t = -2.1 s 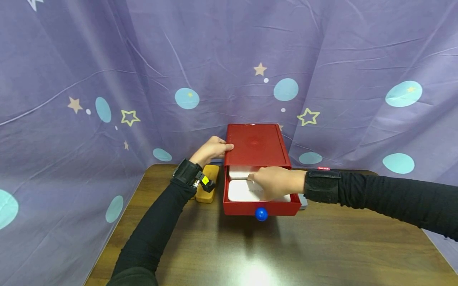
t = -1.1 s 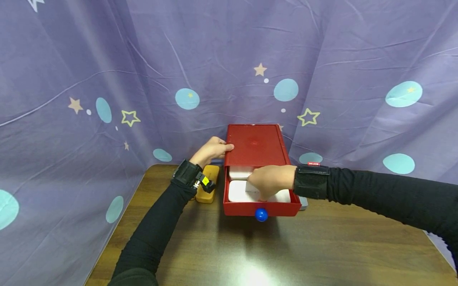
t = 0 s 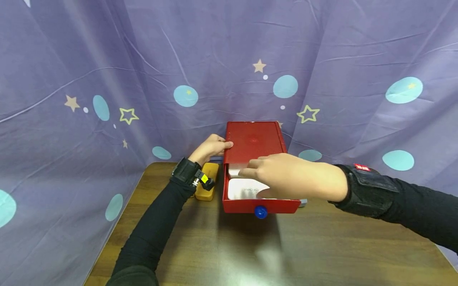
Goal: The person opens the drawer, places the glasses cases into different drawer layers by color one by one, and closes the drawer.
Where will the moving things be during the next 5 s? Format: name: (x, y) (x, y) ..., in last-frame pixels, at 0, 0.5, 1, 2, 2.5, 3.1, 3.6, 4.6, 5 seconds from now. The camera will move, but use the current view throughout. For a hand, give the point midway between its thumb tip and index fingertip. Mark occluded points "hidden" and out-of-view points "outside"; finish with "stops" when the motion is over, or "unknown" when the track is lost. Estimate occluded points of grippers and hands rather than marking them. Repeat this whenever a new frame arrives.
right hand: (253, 189) (249, 214) (254, 229) (269, 230) (270, 229) (268, 225) (267, 223) (266, 219) (266, 211)

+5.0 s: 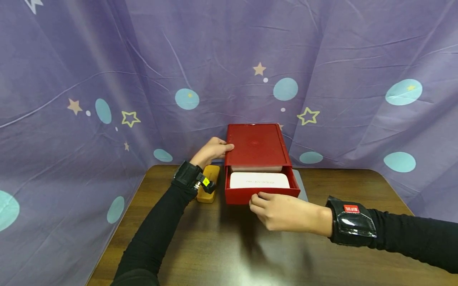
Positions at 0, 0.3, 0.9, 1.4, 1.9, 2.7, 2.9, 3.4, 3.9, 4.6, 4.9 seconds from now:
red drawer with blue knob: (261, 190) (260, 185) (259, 178) (258, 174) stops
left hand: (237, 148) (237, 148) (237, 148) (237, 148) (238, 148) (237, 147) (237, 147) (237, 148) (237, 148) (236, 148) (232, 136)
right hand: (267, 212) (264, 203) (261, 192) (259, 186) (260, 184) (259, 183) (259, 184) (258, 184) (260, 188) (278, 150) (288, 141)

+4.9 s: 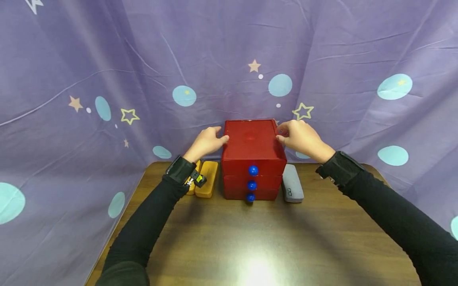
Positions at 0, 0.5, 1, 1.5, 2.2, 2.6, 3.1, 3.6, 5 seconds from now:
left hand: (228, 132) (220, 135) (213, 147) (207, 160) (202, 166) (207, 168) (222, 176) (239, 183) (261, 190)
right hand: (282, 136) (284, 144) (281, 145) stops

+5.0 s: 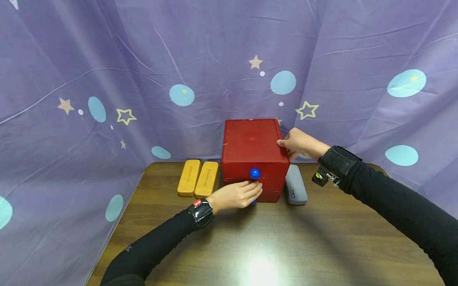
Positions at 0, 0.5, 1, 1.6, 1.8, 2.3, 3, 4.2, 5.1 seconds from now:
red drawer with blue knob: (258, 185) (254, 190) (254, 193) (255, 199) (255, 201) (256, 206) (256, 209) stops
left hand: (263, 193) (263, 199) (264, 210) (264, 223) (265, 227) (267, 237) (268, 244) (272, 244) (222, 155)

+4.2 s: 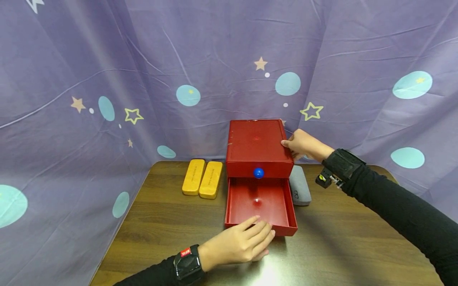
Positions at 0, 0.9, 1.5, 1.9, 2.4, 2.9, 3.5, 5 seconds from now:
left hand: (276, 242) (226, 154) (218, 160) (220, 173) (219, 181) (219, 182) (218, 181) (218, 186)

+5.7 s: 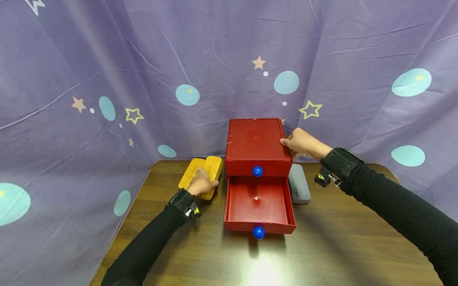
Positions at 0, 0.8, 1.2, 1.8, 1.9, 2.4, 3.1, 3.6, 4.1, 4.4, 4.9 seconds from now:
yellow glasses case: (209, 177) (200, 160) (201, 152) (221, 152) (226, 153) (246, 163) (260, 186) (260, 191) stops
left hand: (213, 179) (205, 158) (206, 150) (226, 152) (231, 155) (252, 167) (265, 190) (267, 195) (265, 199) stops

